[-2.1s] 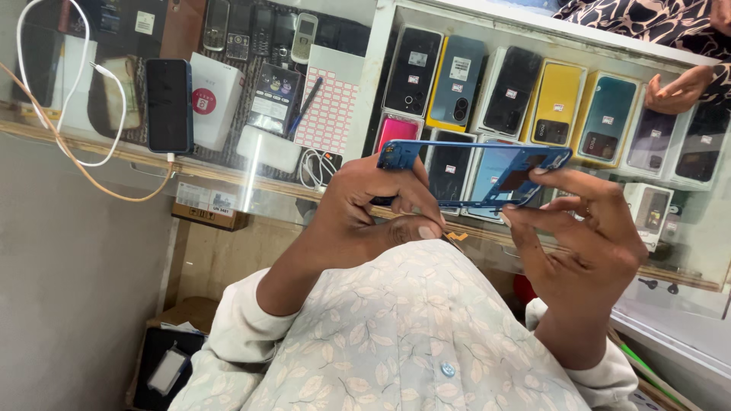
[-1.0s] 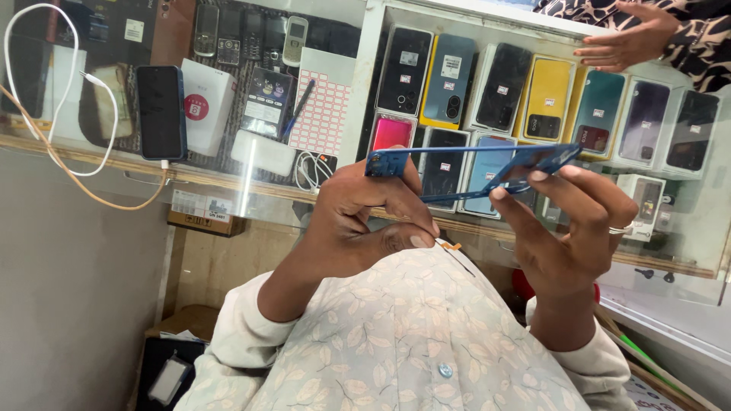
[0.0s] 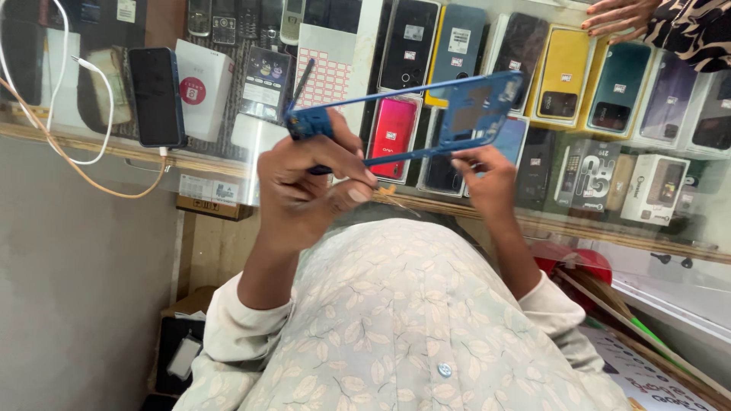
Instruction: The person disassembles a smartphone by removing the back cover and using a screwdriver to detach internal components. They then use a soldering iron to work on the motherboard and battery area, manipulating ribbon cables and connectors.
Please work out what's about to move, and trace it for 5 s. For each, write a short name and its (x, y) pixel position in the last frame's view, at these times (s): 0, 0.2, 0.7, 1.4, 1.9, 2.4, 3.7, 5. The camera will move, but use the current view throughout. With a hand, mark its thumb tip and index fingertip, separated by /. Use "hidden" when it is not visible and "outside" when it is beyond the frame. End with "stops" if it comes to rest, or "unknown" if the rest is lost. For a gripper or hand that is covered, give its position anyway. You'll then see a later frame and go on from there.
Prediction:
blue phone midframe: (404, 121) (402, 125) (419, 137) (461, 145) (463, 147) (470, 154) (460, 154) (461, 151)
small orange flex cable: (386, 193) (383, 188) (398, 200) (438, 219) (440, 216) (449, 227) (444, 218) (450, 212)
left hand: (371, 199)/(365, 177) (365, 190)/(362, 172) (383, 203)/(377, 189) (420, 224)/(415, 202) (424, 221)/(419, 201) (433, 229)/(428, 212) (429, 220)/(426, 206) (432, 214)/(426, 198)
right hand: (451, 157)/(453, 146) (420, 155)/(426, 148) (478, 141)/(484, 138) (458, 189)/(470, 188) (462, 190)/(467, 192) (471, 190)/(479, 195) (463, 193)/(472, 194) (537, 234)/(565, 216)

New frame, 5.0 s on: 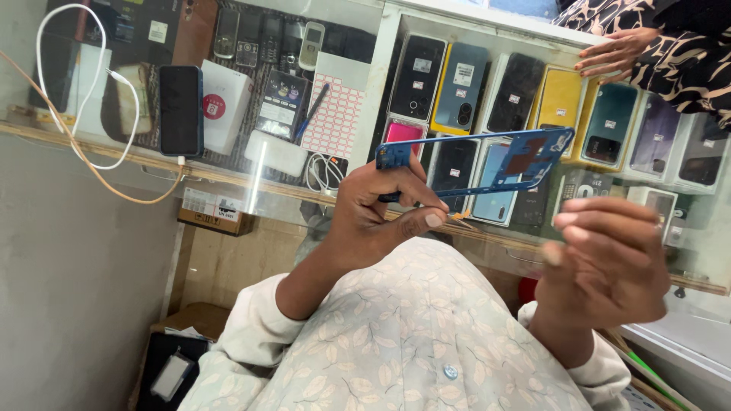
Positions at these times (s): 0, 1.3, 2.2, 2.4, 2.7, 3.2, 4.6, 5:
blue phone midframe: (471, 167) (472, 176) (485, 192) (480, 190) (473, 191) (478, 194) (466, 189) (470, 179)
small orange flex cable: (459, 221) (475, 226) (476, 209) (475, 207) (472, 216) (476, 225) (497, 230) (493, 219)
left hand: (443, 223)/(438, 208) (445, 215)/(452, 192) (464, 245)/(464, 220) (463, 235)/(463, 216) (455, 221)/(450, 218) (457, 223)/(453, 224) (428, 203)/(434, 178) (421, 190)/(377, 104)
right hand: (540, 243)/(565, 228) (463, 240)/(481, 246) (457, 241)/(483, 244) (458, 234)/(493, 246) (467, 243)/(495, 250) (491, 217)/(499, 224) (512, 233)/(522, 217) (513, 224)/(526, 209)

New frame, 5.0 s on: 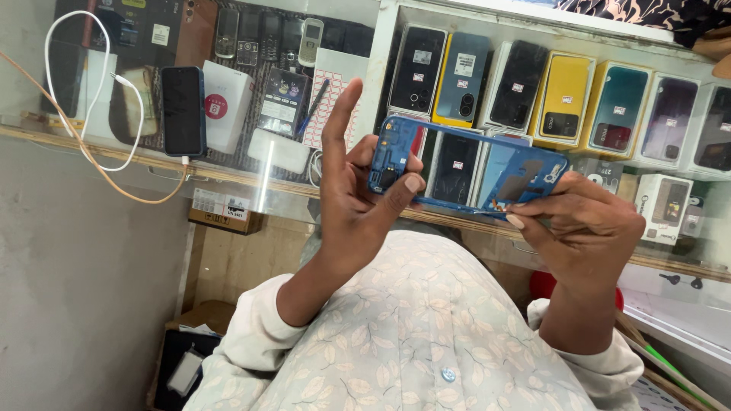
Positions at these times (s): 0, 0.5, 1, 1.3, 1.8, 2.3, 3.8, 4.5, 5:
blue phone midframe: (466, 169) (473, 165) (473, 161) (471, 164) (472, 163) (474, 169) (477, 176) (473, 179) (472, 194)
left hand: (413, 180)/(366, 95) (448, 197)/(458, 188) (448, 190)/(460, 182) (446, 190)/(458, 184) (448, 194)/(460, 185) (449, 195)/(459, 185) (460, 206)/(461, 198) (454, 200)/(457, 194) (459, 207)/(459, 200)
right hand: (514, 215)/(527, 199) (516, 211)/(529, 197) (500, 210)/(511, 213) (505, 207)/(513, 210) (509, 204)/(513, 209) (498, 213)/(507, 214) (503, 220)/(512, 207) (537, 218)/(569, 206) (517, 214)/(524, 204)

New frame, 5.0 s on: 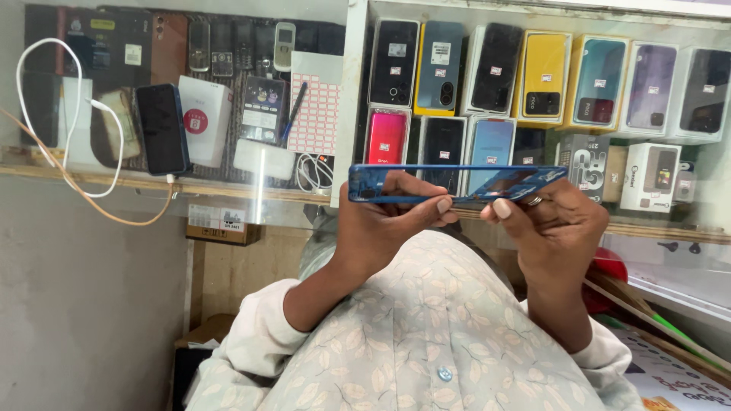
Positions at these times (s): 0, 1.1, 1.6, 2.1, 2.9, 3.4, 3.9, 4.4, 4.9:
blue phone midframe: (455, 184) (446, 170) (453, 149) (471, 123) (474, 121) (472, 123) (468, 126) stops
small orange flex cable: (476, 200) (466, 194) (473, 186) (481, 180) (483, 177) (480, 179) (477, 180) (468, 184) (471, 184)
left hand: (442, 198)/(442, 191) (439, 192)/(438, 186) (459, 190)/(461, 174) (465, 173)/(469, 165) (469, 175)/(470, 171) (468, 175)/(471, 171) (463, 181)/(463, 175) (458, 175)/(461, 169) (463, 181)/(468, 167)
right hand: (502, 199)/(508, 188) (484, 192)/(480, 190) (485, 185)/(482, 183) (498, 182)/(496, 176) (492, 176)/(496, 175) (496, 179)/(497, 167) (486, 178)/(493, 167) (501, 170)/(509, 169) (497, 179)/(502, 180)

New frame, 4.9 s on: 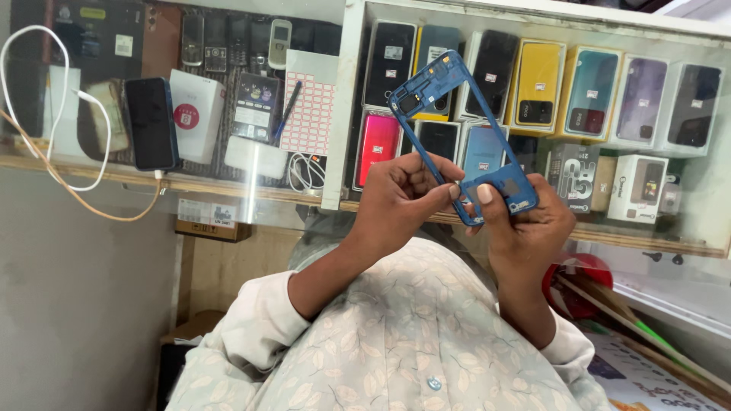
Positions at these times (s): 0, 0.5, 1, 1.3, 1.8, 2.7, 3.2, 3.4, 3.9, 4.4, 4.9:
blue phone midframe: (463, 137) (532, 184) (584, 255) (605, 363) outside outside outside outside outside outside outside
small orange flex cable: (461, 192) (524, 227) (546, 297) (554, 387) outside outside outside outside outside outside outside
left hand: (453, 188)/(458, 175) (522, 227)/(527, 210) (539, 288)/(557, 282) (548, 377)/(569, 379) outside outside outside outside outside outside outside
right hand: (487, 189)/(492, 189) (563, 222)/(558, 221) (598, 315)/(596, 309) outside outside outside outside outside outside outside outside

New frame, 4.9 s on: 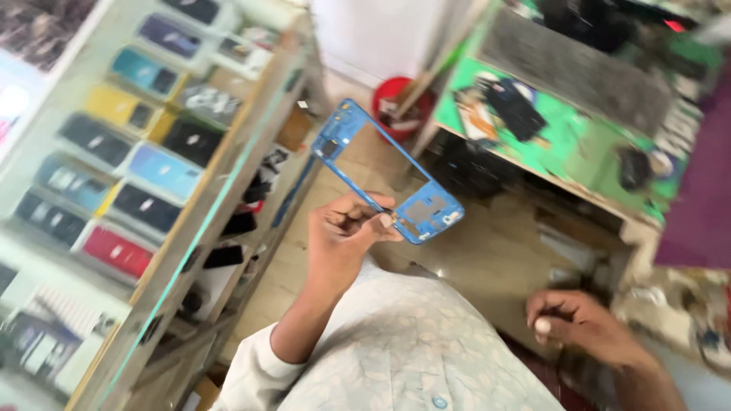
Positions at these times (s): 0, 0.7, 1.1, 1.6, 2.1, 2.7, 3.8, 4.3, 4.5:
blue phone midframe: (387, 171) (113, 208) (50, 197) outside outside outside outside outside outside
small orange flex cable: (397, 220) (154, 240) (101, 214) (43, 116) outside outside outside outside outside
metal tweezers: hidden hidden (289, 146) outside (23, 74) (16, 102) (29, 142) stops
left hand: (387, 218)/(390, 202) (140, 245)/(139, 230) (86, 219)/(83, 207) (31, 123)/(23, 116) outside outside outside outside outside
right hand: (527, 326)/(526, 324) (362, 183)/(357, 171) (272, 122)/(260, 125) outside (1, 101)/(16, 79) outside (5, 160)/outside (10, 160)/(6, 146) outside/(0, 144)

